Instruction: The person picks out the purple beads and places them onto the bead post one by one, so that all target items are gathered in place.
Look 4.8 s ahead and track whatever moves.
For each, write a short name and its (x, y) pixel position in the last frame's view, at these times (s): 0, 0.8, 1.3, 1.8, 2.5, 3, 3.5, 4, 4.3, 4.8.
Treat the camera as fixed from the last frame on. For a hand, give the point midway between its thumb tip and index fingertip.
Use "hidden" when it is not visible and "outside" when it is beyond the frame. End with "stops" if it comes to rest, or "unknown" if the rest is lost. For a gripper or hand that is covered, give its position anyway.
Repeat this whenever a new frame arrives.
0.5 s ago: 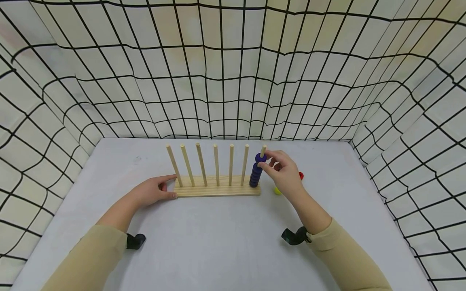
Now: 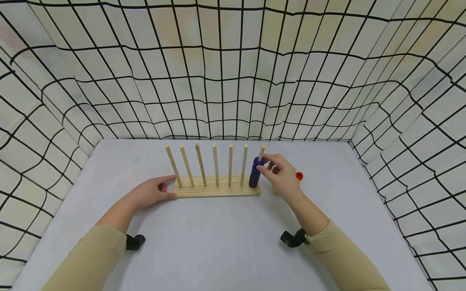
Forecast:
right hand: (250, 162) (250, 164) (256, 164) (266, 167) stops

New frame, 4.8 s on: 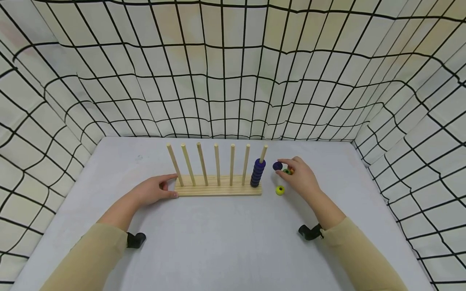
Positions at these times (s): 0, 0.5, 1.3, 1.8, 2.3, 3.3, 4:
purple bead: (277, 166) (275, 165) (275, 157) (273, 149) (270, 147) (266, 144) (265, 148)
right hand: (268, 167) (264, 166) (265, 157) (264, 150) (261, 147) (255, 144) (254, 146)

